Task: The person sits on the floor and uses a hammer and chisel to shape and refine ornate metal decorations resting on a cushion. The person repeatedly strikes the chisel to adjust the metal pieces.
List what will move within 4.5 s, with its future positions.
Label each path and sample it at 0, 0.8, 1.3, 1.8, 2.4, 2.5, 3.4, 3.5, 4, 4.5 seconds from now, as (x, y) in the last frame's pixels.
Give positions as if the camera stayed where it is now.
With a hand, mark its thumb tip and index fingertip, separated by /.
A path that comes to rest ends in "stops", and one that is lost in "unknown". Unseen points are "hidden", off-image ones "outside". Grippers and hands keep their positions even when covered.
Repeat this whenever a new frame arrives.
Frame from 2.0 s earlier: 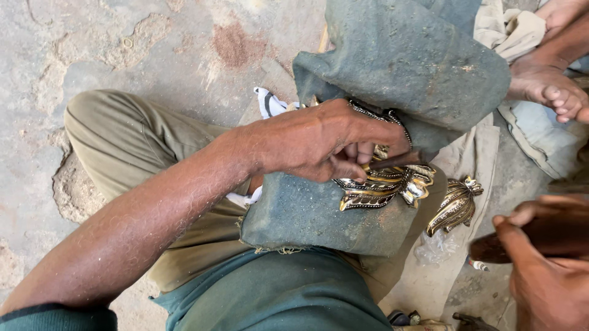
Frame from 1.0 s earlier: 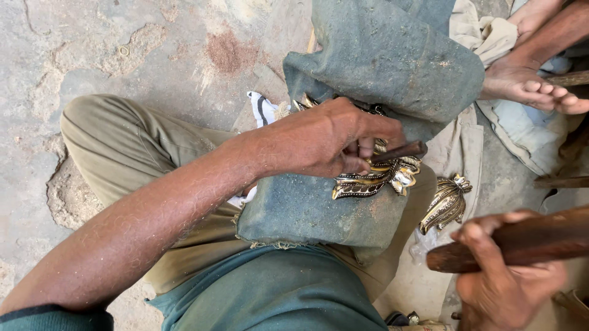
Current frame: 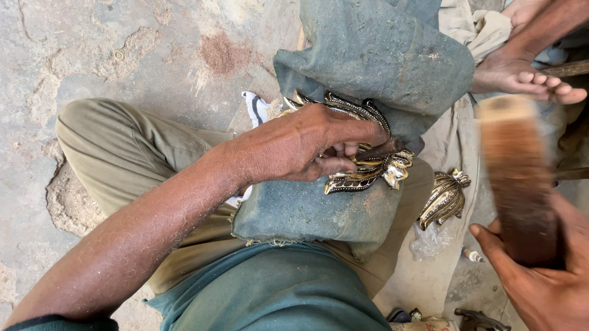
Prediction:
small dark metal chisel: (377, 152) (376, 153) (383, 145) (381, 152) (381, 149) (385, 148) (356, 132) (362, 134) (366, 137) (362, 132)
wooden bat-shaped mallet: (519, 184) (506, 180) (549, 241) (548, 205) (470, 189) (548, 222) (510, 249) (511, 241) (532, 146) (546, 214)
left hand: (351, 169)/(385, 138) (354, 170)/(385, 141) (360, 168)/(398, 132) (353, 171)/(395, 138) (356, 169)/(394, 130) (359, 169)/(396, 132) (340, 158)/(361, 122) (344, 158)/(369, 119) (345, 159)/(380, 121) (340, 153)/(368, 114)
right hand: (479, 236)/(511, 195) (488, 228)/(506, 204) (495, 228)/(536, 202) (471, 233)/(492, 223) (482, 234)/(488, 216) (483, 231)/(489, 222) (465, 217)/(485, 226) (464, 208)/(485, 217) (466, 212)/(492, 183) (489, 209)/(504, 199)

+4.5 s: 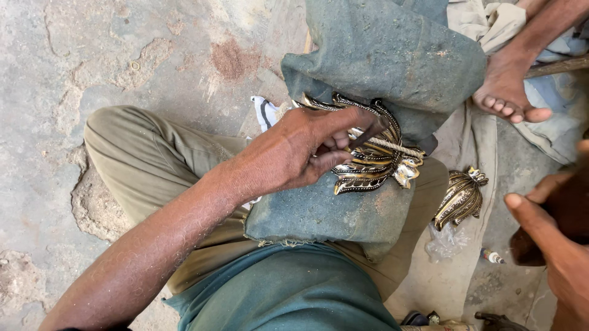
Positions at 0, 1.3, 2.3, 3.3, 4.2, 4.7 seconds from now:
small dark metal chisel: (365, 136) (189, 153) (364, 121) (413, 157) stops
wooden bat-shaped mallet: (560, 213) (536, 230) (500, 222) (531, 202) (491, 192) (524, 200)
left hand: (345, 158)/(370, 119) (186, 159)/(190, 140) (359, 154)/(365, 119) (389, 172)/(431, 148) (389, 174)/(441, 148) (388, 174)/(440, 143)
right hand: (501, 210)/(515, 199) (450, 195)/(476, 201) (414, 205)/(444, 200) (470, 218)/(488, 202) (474, 215)/(486, 199) (479, 213)/(488, 199)

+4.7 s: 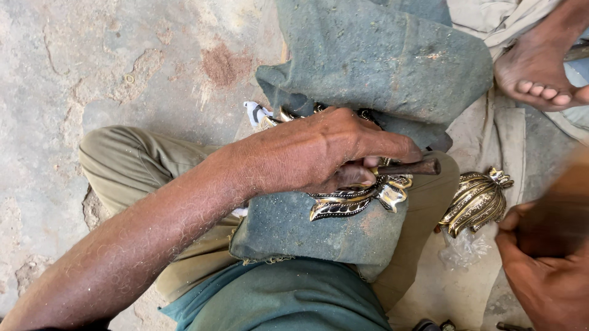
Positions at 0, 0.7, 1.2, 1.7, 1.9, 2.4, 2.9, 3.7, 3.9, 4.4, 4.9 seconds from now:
small dark metal chisel: (406, 169) (406, 163) (401, 160) (398, 166) (398, 169) (401, 172) (395, 170) (398, 170) (399, 165) (399, 160) (389, 162)
wooden bat-shaped mallet: (559, 210) (556, 231) (574, 237) outside outside (513, 204) (584, 194) (588, 215) outside (526, 174) outside
left hand: (377, 190)/(431, 158) (369, 183)/(422, 151) (370, 176)/(415, 144) (367, 179)/(409, 153) (366, 180)/(412, 157) (366, 185)/(413, 162) (362, 184)/(405, 158) (365, 183)/(408, 156) (364, 177)/(408, 152) (364, 178)/(408, 143) (360, 179)/(403, 142)
right hand: (501, 222)/(513, 206) (502, 222)/(522, 204) (515, 213)/(552, 192) (518, 230)/(539, 226) (520, 231)/(541, 225) (517, 228)/(540, 226) (508, 221)/(527, 213) (511, 220)/(532, 214) (521, 222)/(541, 216) (533, 230)/(548, 215) (529, 217)/(552, 208)

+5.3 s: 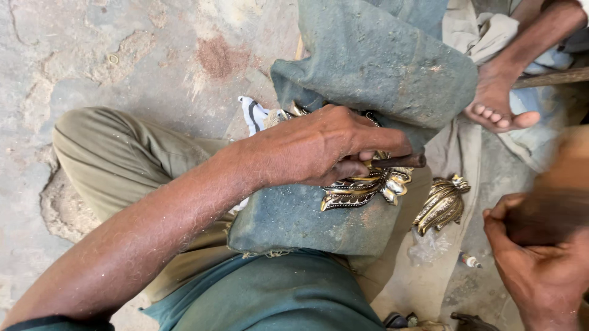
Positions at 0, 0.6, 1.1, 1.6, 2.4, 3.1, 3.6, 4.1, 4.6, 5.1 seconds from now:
small dark metal chisel: (397, 162) (390, 161) (392, 160) (388, 162) (387, 166) (383, 146) (386, 153) (384, 159) (384, 163) (381, 163)
wooden bat-shaped mallet: (555, 195) (479, 185) (481, 188) (483, 185) (495, 185) (548, 233) (571, 242) (474, 205) (548, 220) (556, 234)
left hand: (365, 176)/(407, 148) (363, 170)/(408, 145) (366, 170)/(407, 147) (362, 174)/(402, 149) (363, 178)/(407, 153) (363, 165)/(390, 134) (359, 170)/(398, 139) (358, 172)/(394, 146) (358, 176)/(399, 154) (352, 175)/(395, 153)
right hand: (493, 220)/(511, 217) (493, 218)/(510, 211) (492, 218)/(509, 214) (493, 215)/(508, 212) (498, 220)/(520, 206) (514, 224)/(548, 212) (490, 240)/(508, 237) (477, 238)/(503, 227) (475, 247)/(500, 226) (478, 237)/(500, 234)

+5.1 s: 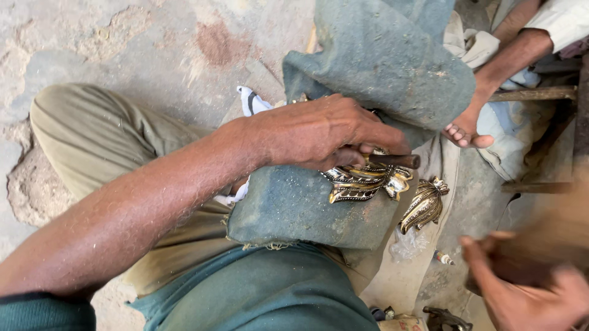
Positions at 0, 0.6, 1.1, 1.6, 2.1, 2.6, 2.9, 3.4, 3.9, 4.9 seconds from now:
small dark metal chisel: (393, 160) (398, 157) (379, 147) (380, 105) (406, 131) (404, 144) (400, 136) (404, 136) (403, 131) (395, 128)
wooden bat-shaped mallet: (545, 241) (548, 273) (533, 199) (461, 269) (451, 215) (457, 212) (466, 178) (465, 174) (449, 210) (429, 159)
left hand: (362, 171)/(409, 151) (362, 165)/(408, 147) (366, 153)/(397, 133) (366, 133)/(385, 106) (376, 149)/(412, 126) (373, 148)/(403, 131) (372, 148)/(401, 126) (367, 147)/(405, 128) (371, 145)/(410, 122) (364, 143)/(398, 119)
right hand: (472, 240)/(492, 238) (484, 247)/(502, 244) (483, 233)/(508, 232) (382, 210)/(405, 212) (402, 211)/(425, 201) (414, 207)/(436, 206) (423, 206)/(442, 198) (420, 206)/(436, 190) (425, 204)/(446, 189) (422, 203)/(433, 180)

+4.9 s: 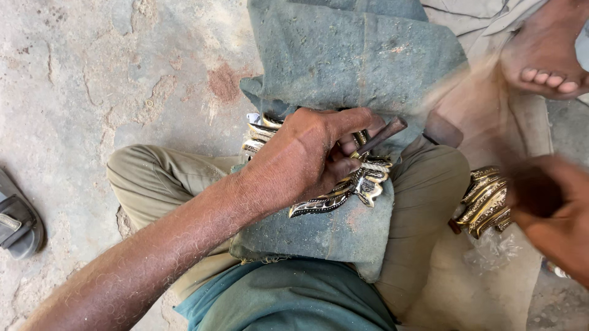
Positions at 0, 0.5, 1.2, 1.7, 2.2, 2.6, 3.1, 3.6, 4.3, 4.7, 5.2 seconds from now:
small dark metal chisel: (381, 137) (382, 137) (377, 140) (377, 143) (372, 145) (374, 146) (364, 147) (370, 147) (367, 153) (370, 149) (374, 167)
wooden bat-shaped mallet: (497, 138) (499, 134) (565, 175) (573, 167) (569, 177) (563, 128) (564, 214) (498, 176) (505, 174) outside outside
left hand: (350, 163)/(379, 127) (349, 162)/(383, 125) (350, 166)/(372, 126) (345, 167)/(372, 133) (346, 169)/(374, 128) (343, 167)/(377, 135) (341, 168)/(361, 134) (344, 170)/(367, 131) (344, 174)/(373, 132) (345, 171)/(373, 132) (349, 182)/(380, 151)
right hand: (500, 198)/(511, 166) (506, 199)/(515, 170) (499, 203)/(514, 170) (512, 200)/(526, 185) (507, 210)/(527, 179) (506, 205)/(522, 187) (518, 228)/(552, 198) (507, 230)/(524, 184) (520, 225)/(518, 204) (525, 244)/(538, 209) (499, 253)/(525, 232)

